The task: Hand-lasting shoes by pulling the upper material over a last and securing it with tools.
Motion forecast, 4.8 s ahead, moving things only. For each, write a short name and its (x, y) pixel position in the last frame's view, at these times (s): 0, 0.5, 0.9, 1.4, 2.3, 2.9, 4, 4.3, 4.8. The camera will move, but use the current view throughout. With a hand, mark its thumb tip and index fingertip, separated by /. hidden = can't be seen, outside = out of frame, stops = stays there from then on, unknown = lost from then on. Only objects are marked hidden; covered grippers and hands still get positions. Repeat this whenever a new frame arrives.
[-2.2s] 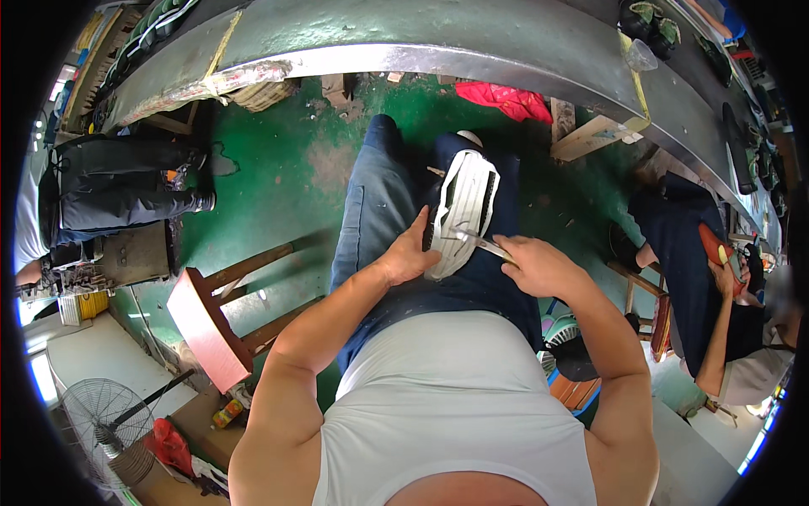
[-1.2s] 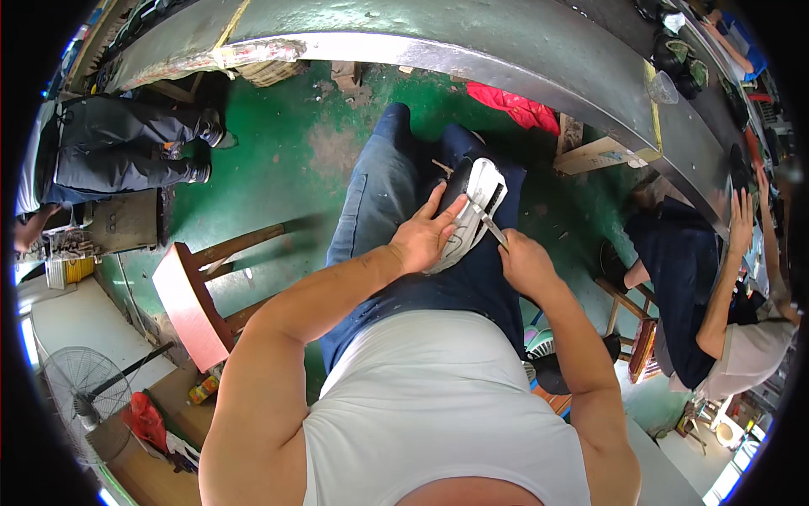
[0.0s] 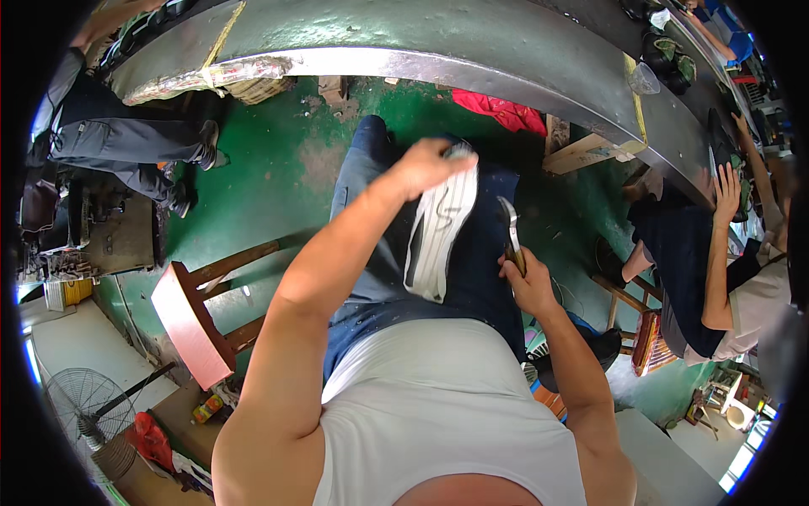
metal lasting pliers with yellowish handles: (513, 238) (477, 233) (486, 228) (460, 218) (476, 234) (476, 189) (474, 262) (467, 280) (495, 266)
left hand: (471, 175)/(453, 162) (435, 212)/(430, 218) (446, 214)/(436, 221) (421, 194)/(450, 207) (447, 191)/(449, 192) (457, 197)/(454, 197) (451, 220)/(447, 200) (451, 226)/(435, 199) (445, 257)/(419, 215)
right hand: (508, 264)/(509, 255) (489, 259)/(486, 233) (498, 258)/(501, 251) (474, 238)/(487, 240) (482, 256)/(471, 261) (484, 206)/(501, 221) (485, 285)/(490, 279) (487, 297)/(495, 288) (500, 292)/(496, 295)

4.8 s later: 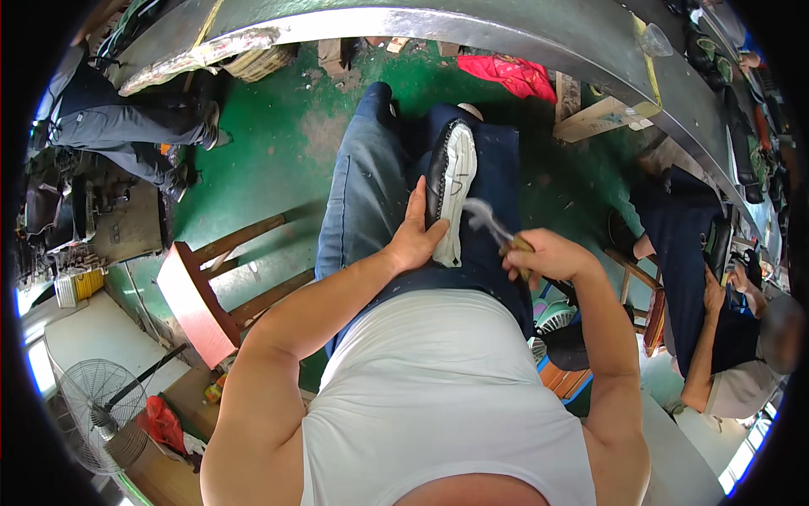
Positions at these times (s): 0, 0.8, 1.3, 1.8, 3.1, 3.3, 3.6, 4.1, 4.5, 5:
metal lasting pliers with yellowish handles: (498, 233) (483, 252) stops
black laced shoe with white bottom on a green last: (450, 192) (450, 45) (456, 33) (516, 22) (467, 17) (458, 23) (454, 28) (459, 21) (465, 26) outside
left hand: (447, 223)/(419, 180) (410, 29)/(477, 46) (410, 24)/(480, 31) outside (456, 19)/(473, 11) (458, 42)/(463, 26) (456, 74)/(455, 26) (440, 34)/(449, 24) (437, 46)/(466, 37) outside
right hand: (506, 261)/(502, 264) (508, 231)/(521, 203) (485, 117)/(495, 85) (495, 99)/(552, 2) (494, 72)/(507, 42) (484, 90)/(492, 72) (470, 108)/(497, 69) (465, 57)/(476, 16) (450, 64)/(458, 21) outside

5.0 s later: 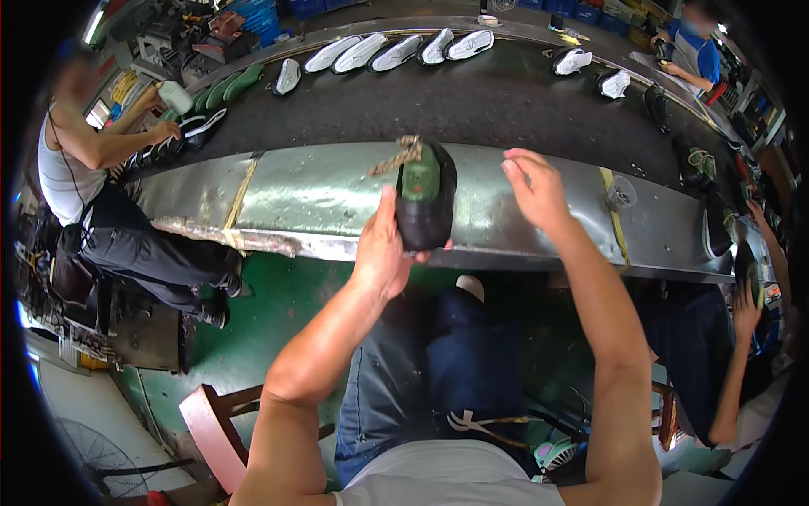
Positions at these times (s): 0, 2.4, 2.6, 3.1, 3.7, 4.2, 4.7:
metal lasting pliers with yellowish handles: (482, 424) (482, 424) (482, 424) (473, 421) (465, 383) (453, 357) (463, 382)
black laced shoe with white bottom on a green last: (425, 194) (533, 103) stops
black laced shoe with white bottom on a green last: hidden (333, 232) (415, 357) (437, 371) (420, 377) stops
left hand: (387, 183)/(433, 198) (329, 266)/(349, 236) (399, 382)/(385, 333) (473, 338)/(468, 314) (407, 337)/(410, 312) (417, 338)/(417, 315) (419, 338)/(418, 318)
right hand: (509, 165)/(508, 162) (506, 152)/(513, 158) (508, 220)/(515, 205) (488, 441)/(492, 414) (467, 412)/(464, 402) (454, 380)/(453, 376) (478, 398)/(474, 381)

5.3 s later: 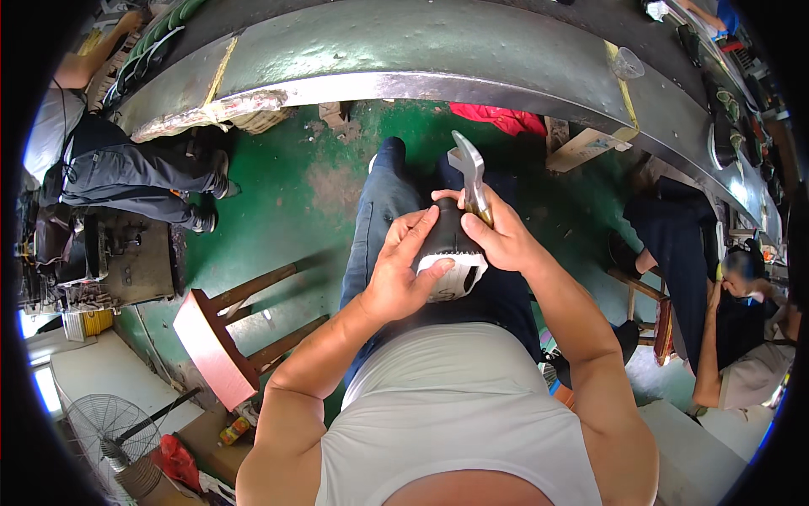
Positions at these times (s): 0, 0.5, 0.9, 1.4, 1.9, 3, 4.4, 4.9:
metal lasting pliers with yellowish handles: (474, 187) (474, 189) (493, 216) (480, 252) (479, 233) (526, 246) (493, 240) (486, 252)
black laced shoe with white bottom on a green last: (449, 250) (443, 229) (455, 240) (468, 237) (461, 232) (448, 199) (463, 241) (458, 241)
left hand: (448, 264)/(437, 210) (425, 232)/(425, 222) (435, 261)/(456, 228) (449, 267)/(440, 228) (434, 228)/(434, 211) (462, 168)/(443, 137) (463, 236)/(444, 208) (454, 236)/(457, 202)
right hand: (462, 218)/(460, 207) (454, 225)/(478, 208) (486, 245)/(490, 239) (508, 271)/(506, 250) (494, 256)/(498, 245) (520, 271)/(515, 258) (498, 253)/(505, 247) (483, 267)/(481, 267)

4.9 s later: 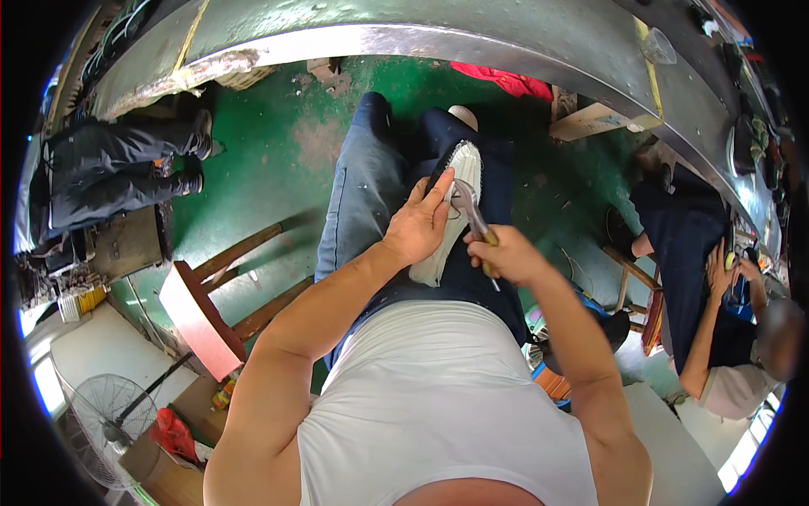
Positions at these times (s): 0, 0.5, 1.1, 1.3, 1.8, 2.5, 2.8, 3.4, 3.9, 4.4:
metal lasting pliers with yellowish handles: (478, 225) (470, 179) (471, 213) (568, 106) (578, 48) (578, 48) (575, 65) (565, 107) (457, 185) (461, 175)
black laced shoe with white bottom on a green last: outside outside outside outside outside outside outside (412, 204) (427, 194) (427, 195)
black laced shoe with white bottom on a green last: (449, 213) (451, 212) (436, 213) (401, 136) outside outside outside outside hidden hidden
left hand: (444, 207)/(450, 170) (451, 215)/(420, 175) (414, 247)/(410, 202) (364, 190)/(364, 129) outside outside (530, 51)/outside (436, 183)/(400, 116) (438, 202)/(413, 115) (436, 196)/(417, 117)
right hand: (473, 244)/(471, 243) (472, 204)/(486, 213) (488, 233)/(498, 238) (581, 126)/(596, 134) (654, 3)/(665, 18) outside outside (554, 127)/(544, 129) (457, 209)/(455, 199) (468, 197)/(467, 182)

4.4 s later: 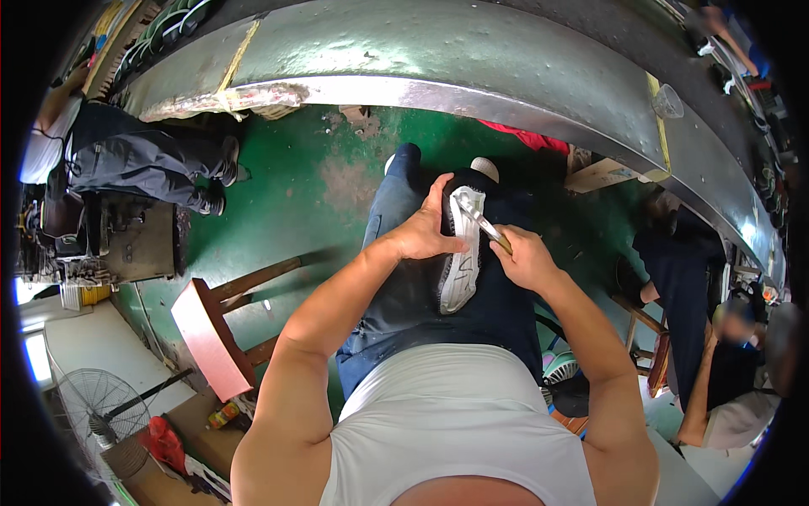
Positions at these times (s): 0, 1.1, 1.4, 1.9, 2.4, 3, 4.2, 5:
metal lasting pliers with yellowish handles: (487, 226) (477, 251) (471, 254) (596, 96) (591, 106) stops
black laced shoe with white bottom on a green last: (460, 244) (452, 255) (451, 255) (476, 258) (479, 283) (471, 256) (592, 15) (593, 18)
left hand: (462, 245)/(449, 170) (450, 205)/(453, 185) (454, 208)/(452, 190) (477, 301)/(480, 220) (477, 333)/(501, 275) (451, 214)/(446, 206) (454, 66)/(448, 39) outside
right hand: (492, 247)/(492, 233) (483, 280)/(489, 274) (494, 284)/(498, 272) (592, 128)/(609, 103) (489, 248)/(466, 249) (486, 217)/(469, 213) (586, 6)/(584, 10) (587, 56)/(600, 48)

